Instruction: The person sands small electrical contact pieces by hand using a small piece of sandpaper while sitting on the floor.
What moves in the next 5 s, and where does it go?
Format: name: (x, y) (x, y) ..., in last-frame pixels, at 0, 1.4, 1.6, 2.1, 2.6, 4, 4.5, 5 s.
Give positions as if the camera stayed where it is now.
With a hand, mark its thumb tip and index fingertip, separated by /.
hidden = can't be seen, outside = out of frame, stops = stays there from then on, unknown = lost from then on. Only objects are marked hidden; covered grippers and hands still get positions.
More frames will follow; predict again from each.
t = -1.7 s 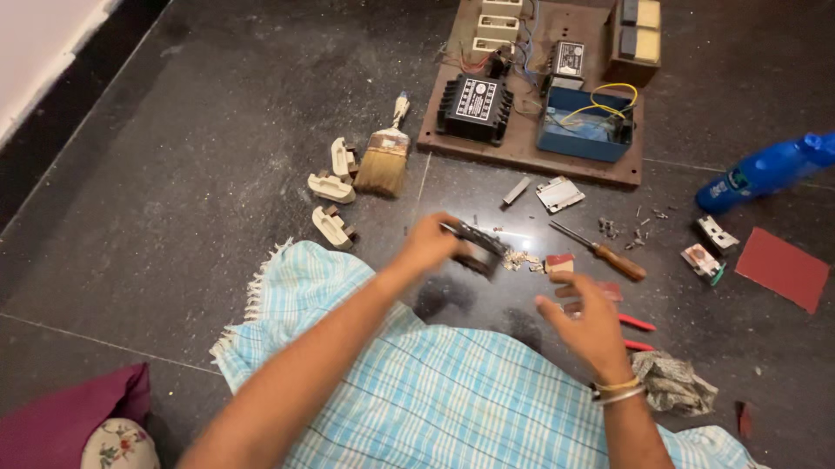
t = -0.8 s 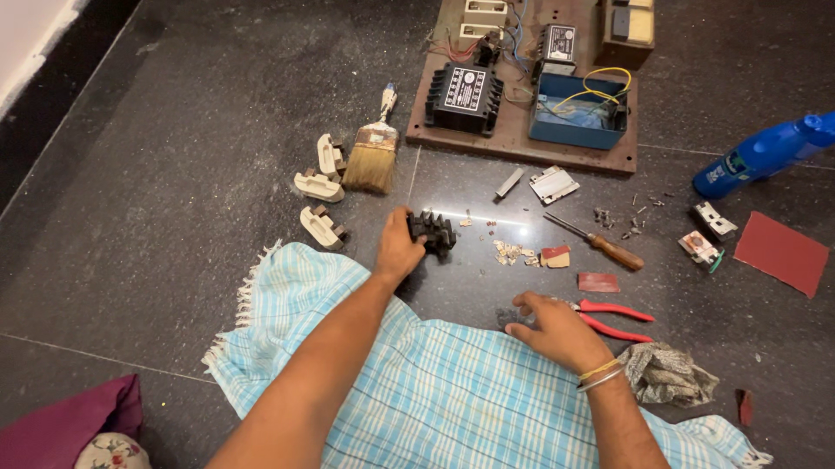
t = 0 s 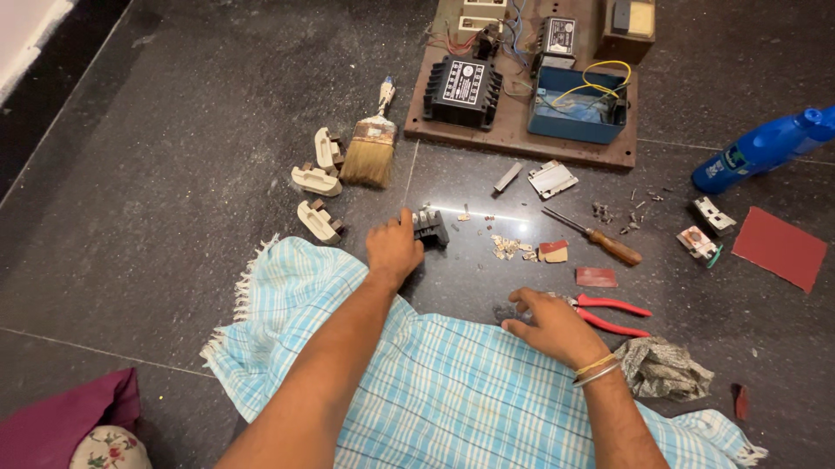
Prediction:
white coil with green spring: (698, 244) (698, 244) (698, 244) (698, 244) (695, 222) (632, 280) stops
small metal contact plate: hidden hidden hidden hidden hidden (668, 241) (652, 251) (494, 289)
left hand: (415, 243)/(404, 218) (521, 215)/(517, 204) (498, 186)/(491, 160) (515, 230)/(500, 200) (506, 297)/(497, 279) (498, 290)/(493, 272) (496, 286)/(490, 271) (497, 292)/(499, 285)
right hand: (506, 326)/(512, 301) (577, 312)/(590, 302) (575, 307)/(587, 302) (721, 259)/(732, 250) (691, 235)/(712, 220) (714, 242)/(710, 247) (651, 254)/(668, 259) (494, 298)/(501, 293)

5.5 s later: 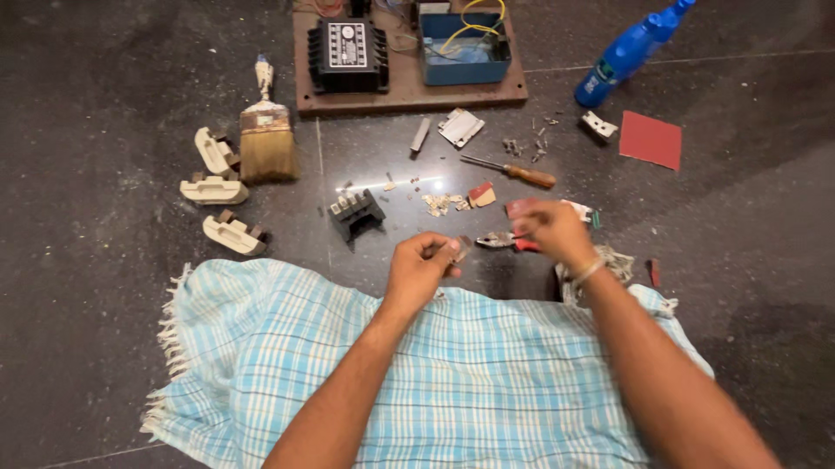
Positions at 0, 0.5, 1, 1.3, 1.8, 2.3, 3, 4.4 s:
small metal contact plate: (459, 250) (449, 237) (454, 231) (462, 239) (476, 255) stops
small rectangular red sandpaper piece: (518, 208) (511, 200) (508, 222) (506, 235) (485, 235) stops
left hand: (456, 246)/(458, 251) (443, 234)/(450, 232) (447, 230)/(453, 224) (456, 236)/(460, 233) (474, 247)/(477, 253) (475, 240)/(480, 245) (475, 236)/(478, 235) (477, 240)/(483, 246)
right hand: (519, 223)/(513, 216) (515, 203)/(516, 198) (512, 235)/(516, 233) (513, 229)/(507, 223) (485, 228)/(491, 235) (488, 227)/(501, 239) stops

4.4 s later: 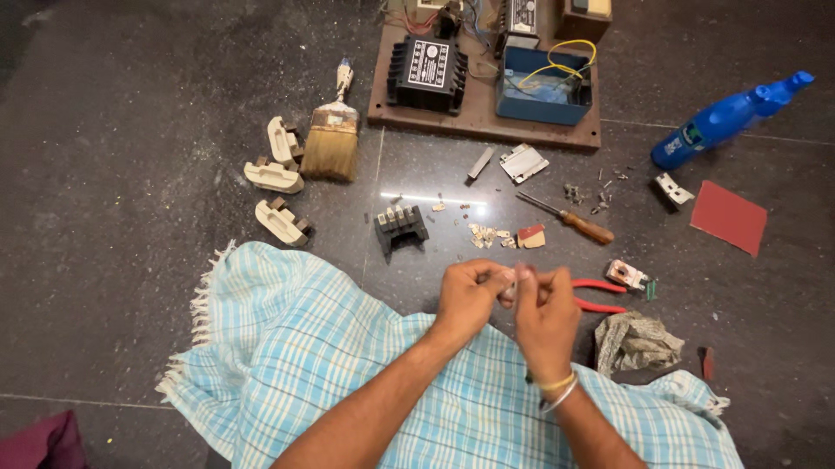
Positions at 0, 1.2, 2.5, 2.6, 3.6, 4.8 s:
small rectangular red sandpaper piece: (524, 272) (526, 273) (541, 261) (531, 273) (531, 276) (512, 292)
left hand: (513, 273)/(517, 279) (515, 273)/(521, 279) (519, 283)/(523, 288) (520, 283)/(525, 286) (510, 267)/(520, 279) (504, 265)/(501, 288)
right hand: (526, 266)/(533, 281) (532, 267)/(538, 283) (534, 266)/(544, 285) (535, 266)/(546, 284) (530, 277)/(524, 281) (525, 264)/(514, 294)

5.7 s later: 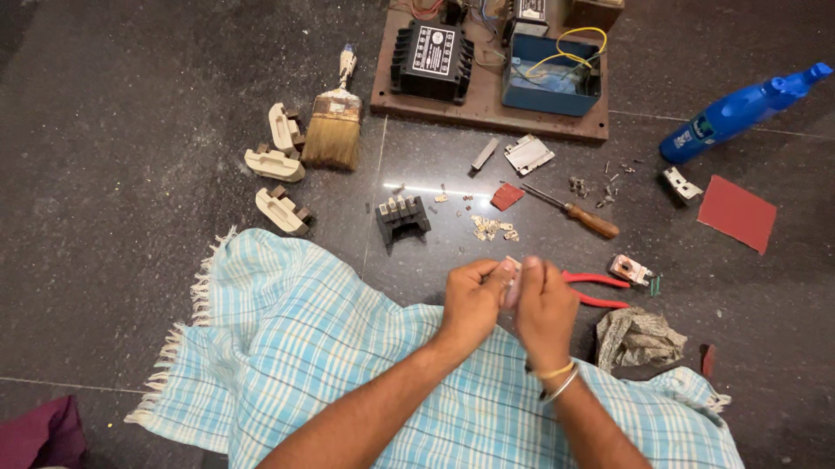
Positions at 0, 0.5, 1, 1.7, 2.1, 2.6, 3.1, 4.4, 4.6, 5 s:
small metal contact plate: (511, 266) (510, 261) (503, 248) (509, 260) (508, 272) (509, 279) hidden (520, 295) (519, 295) (511, 285)
small rectangular red sandpaper piece: (514, 288) (509, 290) (513, 281) (527, 265) (524, 269) (526, 272) (535, 273) (544, 264) (542, 263) (532, 267)
left hand: (508, 261)/(509, 288) (504, 258)/(504, 289) (499, 251)/(509, 269) (506, 260)/(512, 278) (512, 255)/(500, 276) (508, 250)/(511, 284) (521, 263)/(520, 289) stops
right hand: (531, 258)/(520, 280) (521, 267)/(514, 286) (524, 254)/(520, 279) (521, 266)/(519, 266) (519, 268)/(512, 274) (529, 268)/(527, 272) (538, 268)/(544, 277) (531, 272)/(535, 281) stops

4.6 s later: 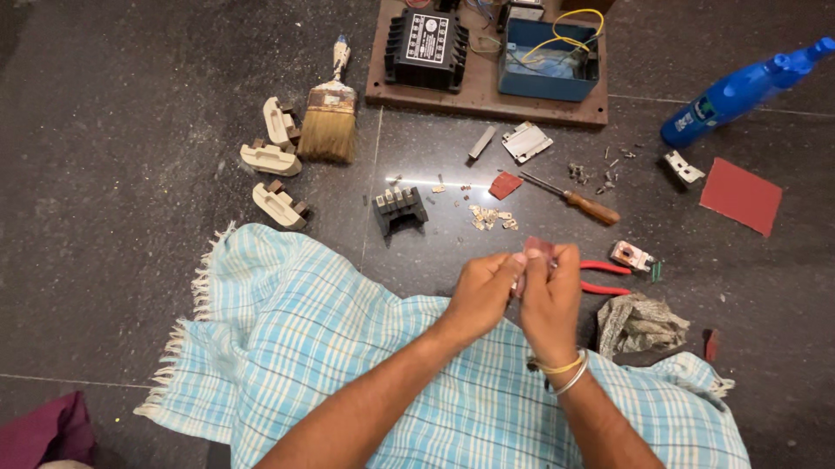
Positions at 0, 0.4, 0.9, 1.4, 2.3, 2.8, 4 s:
small metal contact plate: (515, 283) (507, 273) (503, 264) (524, 290) (509, 280) stops
small rectangular red sandpaper piece: (538, 250) (527, 254) (538, 271) (544, 254) (516, 267) (516, 266) (525, 255)
left hand: (515, 253)/(522, 277) (510, 250)/(517, 277) (497, 238)/(505, 266) (519, 257)/(523, 285) (510, 254)/(520, 276) (507, 251)/(520, 277) (503, 251)/(515, 274)
right hand: (528, 256)/(531, 264) (528, 253)/(532, 262) (543, 263)/(545, 274) (534, 258)/(541, 269) (522, 262)/(527, 268) stops

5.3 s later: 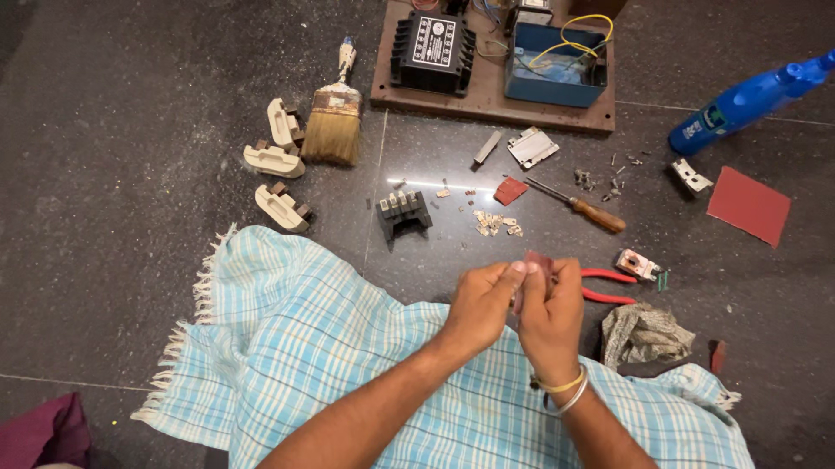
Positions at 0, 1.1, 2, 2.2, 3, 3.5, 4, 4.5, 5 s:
small metal contact plate: (515, 297) (498, 283) hidden hidden (512, 278) (501, 272) (516, 276) stops
small rectangular red sandpaper piece: (536, 264) (519, 267) (538, 258) (541, 256) (543, 267) (525, 258) (581, 276) (577, 279) (541, 266)
left hand: (515, 261)/(522, 286) (501, 252)/(510, 283) (511, 258)/(518, 286) (509, 258)/(516, 287) (508, 251)/(514, 287) (496, 245)/(510, 269) (514, 250)/(519, 281) (514, 253)/(516, 285) (515, 253)/(520, 287)
right hand: (527, 268)/(534, 278) (516, 269)/(521, 279) (528, 266)/(532, 274) (529, 262)/(533, 268) (550, 270)/(550, 257) (545, 293)/(541, 268) (573, 262)/(558, 263) (608, 272)/(553, 268) (556, 277)/(555, 260)

